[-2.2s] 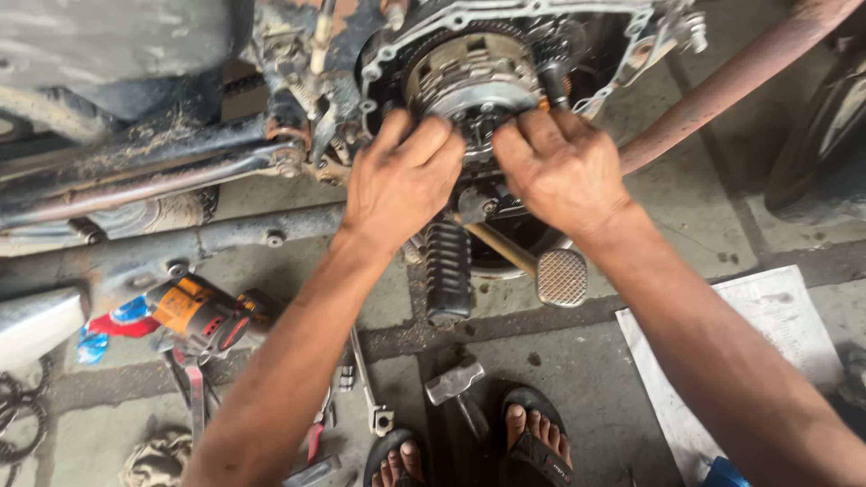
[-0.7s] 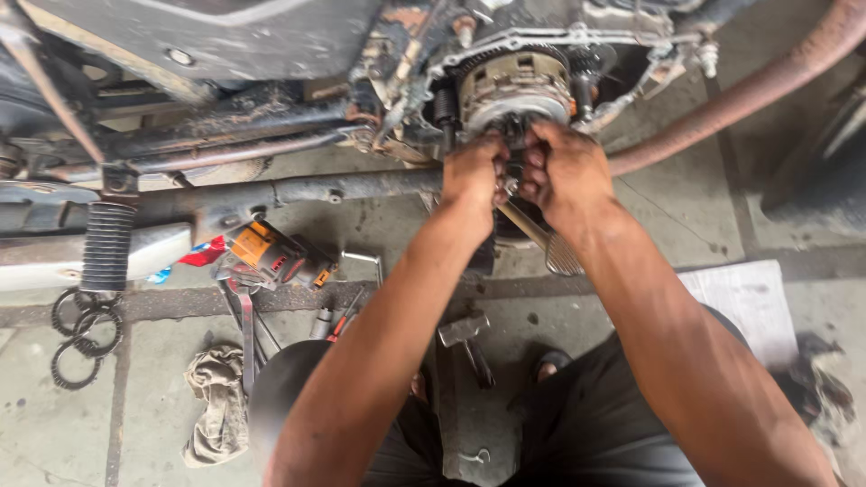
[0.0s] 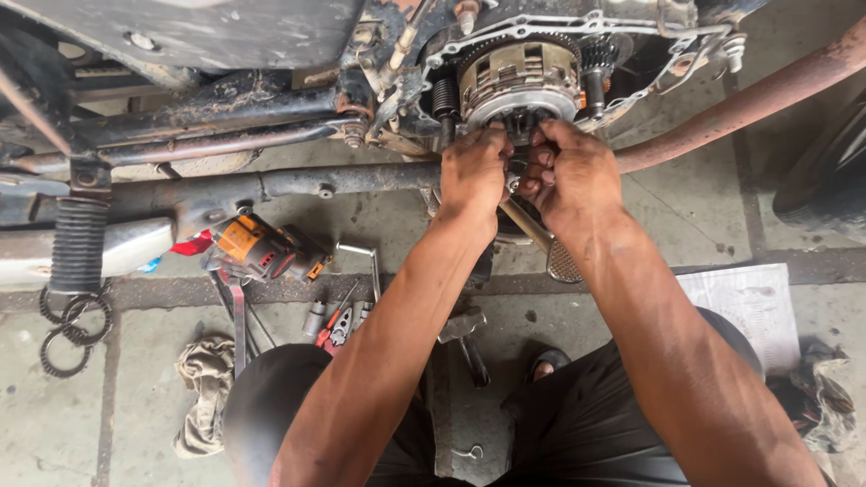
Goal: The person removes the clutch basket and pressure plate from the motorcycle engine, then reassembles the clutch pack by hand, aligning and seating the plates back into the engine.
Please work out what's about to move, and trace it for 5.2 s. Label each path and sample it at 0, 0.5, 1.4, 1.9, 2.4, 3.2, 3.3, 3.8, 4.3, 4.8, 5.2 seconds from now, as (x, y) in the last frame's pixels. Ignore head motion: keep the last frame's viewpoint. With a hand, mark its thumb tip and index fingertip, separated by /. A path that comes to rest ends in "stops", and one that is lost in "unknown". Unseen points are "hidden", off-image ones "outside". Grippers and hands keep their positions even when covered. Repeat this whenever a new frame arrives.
round metal clutch assembly: (521, 100) (522, 99) (521, 97) (519, 97) (515, 98) (514, 100) (514, 99) (515, 97) (515, 92) (513, 86) (511, 86)
left hand: (500, 129)/(508, 149) (502, 126)/(513, 144) (507, 122)/(515, 153) (498, 129)/(510, 156) (492, 129)/(504, 158) (502, 122)/(509, 156) (499, 120)/(508, 157) (501, 118)/(508, 155) (500, 108)/(502, 149) (497, 105)/(500, 151) (491, 113)/(503, 147)
right hand: (546, 118)/(545, 136) (549, 120)/(549, 137) (540, 130)/(536, 146) (546, 121)/(536, 133) (542, 125)/(533, 139) (539, 121)/(530, 141) (538, 118)/(531, 142) (532, 114)/(525, 142) (538, 107)/(528, 137) (536, 104)/(522, 136) (537, 107)/(520, 135)

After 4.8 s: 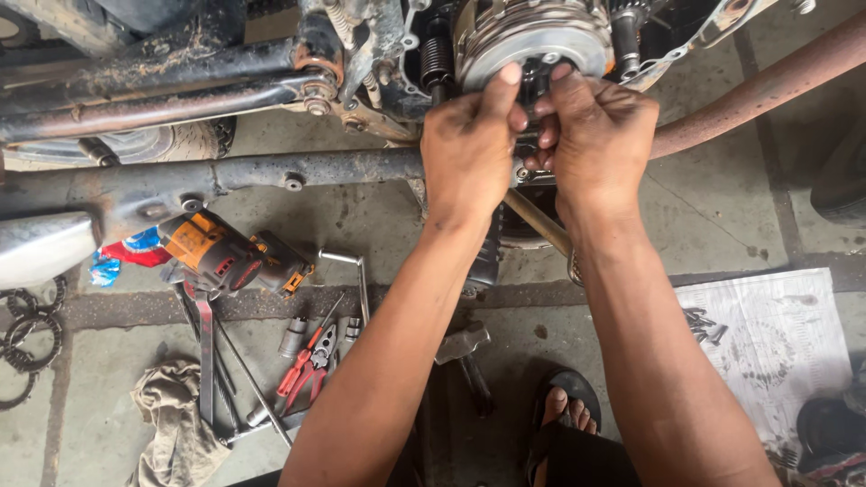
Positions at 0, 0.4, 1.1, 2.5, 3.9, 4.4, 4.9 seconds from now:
left hand: (514, 67)/(517, 127) (505, 81)/(520, 123) (503, 75)/(517, 118) (497, 73)/(510, 116) (497, 90)/(516, 115) (497, 83)/(516, 111) (565, 103)/(540, 97)
right hand: (561, 66)/(544, 107) (562, 70)/(542, 107) (557, 67)/(539, 105) (557, 64)/(539, 97) (538, 81)/(518, 92) (543, 81)/(524, 104) (528, 83)/(495, 83)

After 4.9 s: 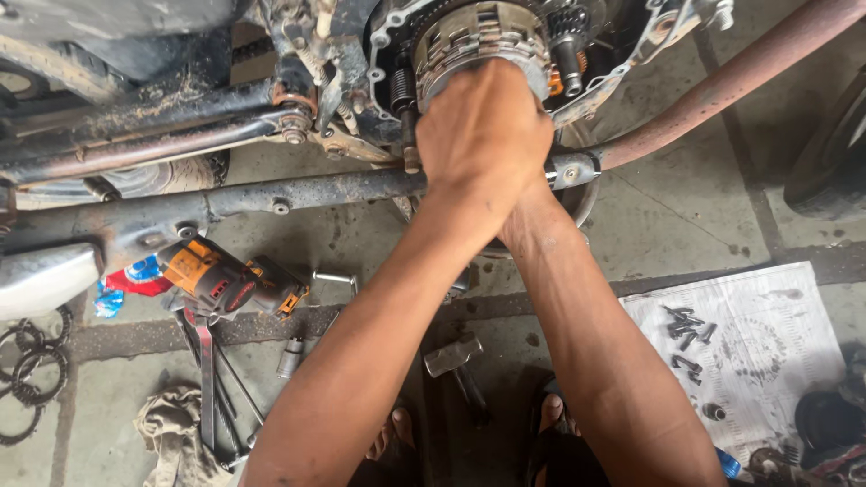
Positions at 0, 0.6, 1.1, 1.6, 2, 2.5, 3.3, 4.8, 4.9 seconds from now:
left hand: (529, 119)/(507, 115) (453, 115)/(457, 150) (469, 108)/(480, 123) (467, 104)/(478, 125) (464, 110)/(479, 133) (468, 102)/(481, 124) (470, 109)/(485, 131) (467, 102)/(484, 117) (467, 100)/(485, 111)
right hand: (496, 102)/(466, 104) (472, 102)/(462, 138) (521, 90)/(504, 126) (517, 89)/(500, 118) (519, 91)/(501, 118) (519, 99)/(505, 122) (524, 100)/(507, 121) (527, 91)/(517, 112) (526, 90)/(519, 109)

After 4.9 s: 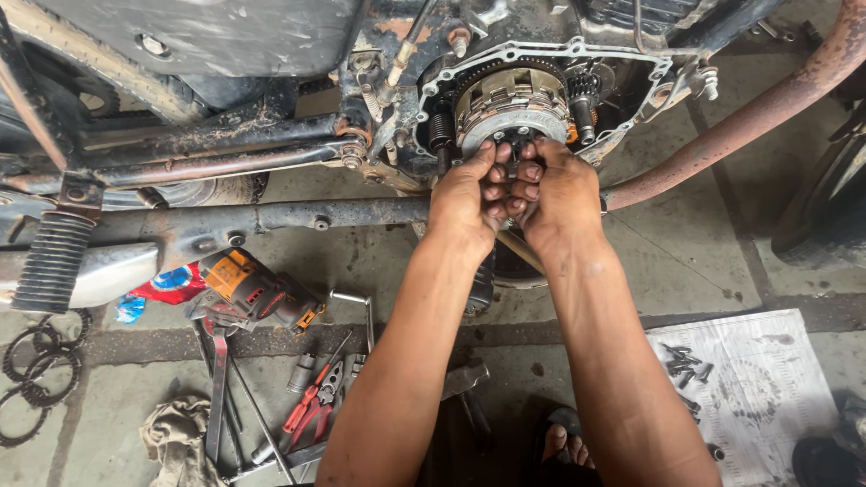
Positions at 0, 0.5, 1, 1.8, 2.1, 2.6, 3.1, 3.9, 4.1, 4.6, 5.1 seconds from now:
round metal clutch assembly: (511, 119) (511, 117) (514, 115) (511, 117) (512, 117) (514, 117) (513, 116) (511, 116) (510, 116) (517, 119) (529, 123)
left hand: (489, 145)/(504, 155) (489, 147)/(498, 148) (492, 148)/(502, 150) (476, 136)/(499, 158) (481, 140)/(501, 159) (467, 138)/(503, 158) (469, 138)/(499, 164) (472, 135)/(497, 166) (472, 136)/(499, 168) (482, 137)/(450, 127) (484, 145)/(470, 132)
right hand: (542, 140)/(536, 156) (541, 138)/(540, 156) (544, 140)/(544, 157) (536, 138)/(524, 163) (539, 138)/(539, 163) (540, 142)/(549, 161) (542, 143)/(547, 160) (541, 145)/(546, 163) (541, 143)/(548, 164) (558, 150)/(560, 159) (564, 156)/(590, 146)

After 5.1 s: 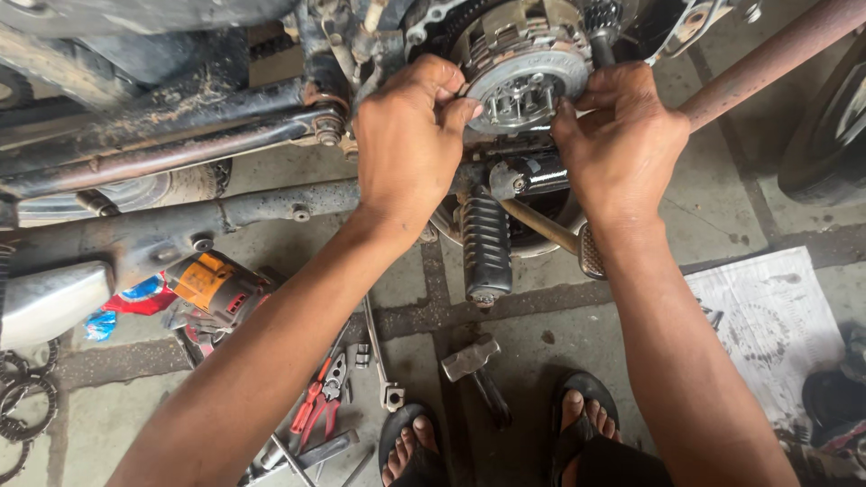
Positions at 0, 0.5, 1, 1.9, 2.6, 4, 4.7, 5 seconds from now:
left hand: (474, 99)/(456, 85) (469, 96)/(459, 86) (464, 84)/(456, 70) (481, 125)/(490, 101) (481, 137)/(485, 125) (483, 144)/(480, 138) stops
right hand: (565, 105)/(595, 89) (567, 110)/(588, 104) (569, 109)/(576, 108) (547, 95)/(551, 130) (545, 104)/(530, 137) (541, 107)/(528, 139) (542, 105)/(527, 135) (545, 112)/(525, 144)

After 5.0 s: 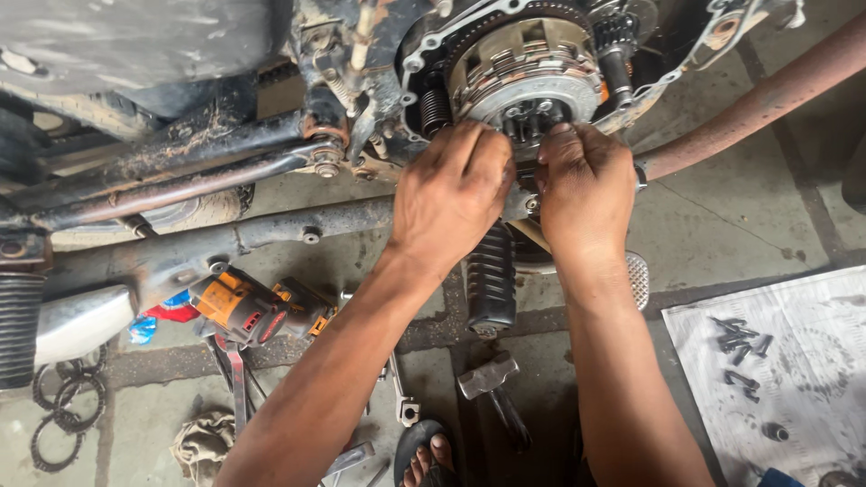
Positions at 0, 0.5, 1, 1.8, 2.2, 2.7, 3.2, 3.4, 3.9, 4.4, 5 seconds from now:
left hand: (504, 162)/(496, 153) (510, 159)/(500, 144) (500, 126)/(520, 144) (497, 132)/(512, 153) (503, 131)/(519, 147) (505, 134)/(522, 151) (506, 130)/(521, 147) (508, 141)/(518, 156) (513, 136)/(527, 153) (515, 135)/(533, 155) (517, 141)/(534, 162)
right hand: (563, 127)/(543, 161) (567, 125)/(553, 152) (564, 123)/(549, 149) (559, 125)/(552, 154) (563, 122)/(557, 150) (568, 126)/(557, 150) (567, 119)/(558, 141) (565, 127)/(556, 153) (568, 124)/(563, 148) (572, 118)/(567, 144) (574, 113)/(565, 143)

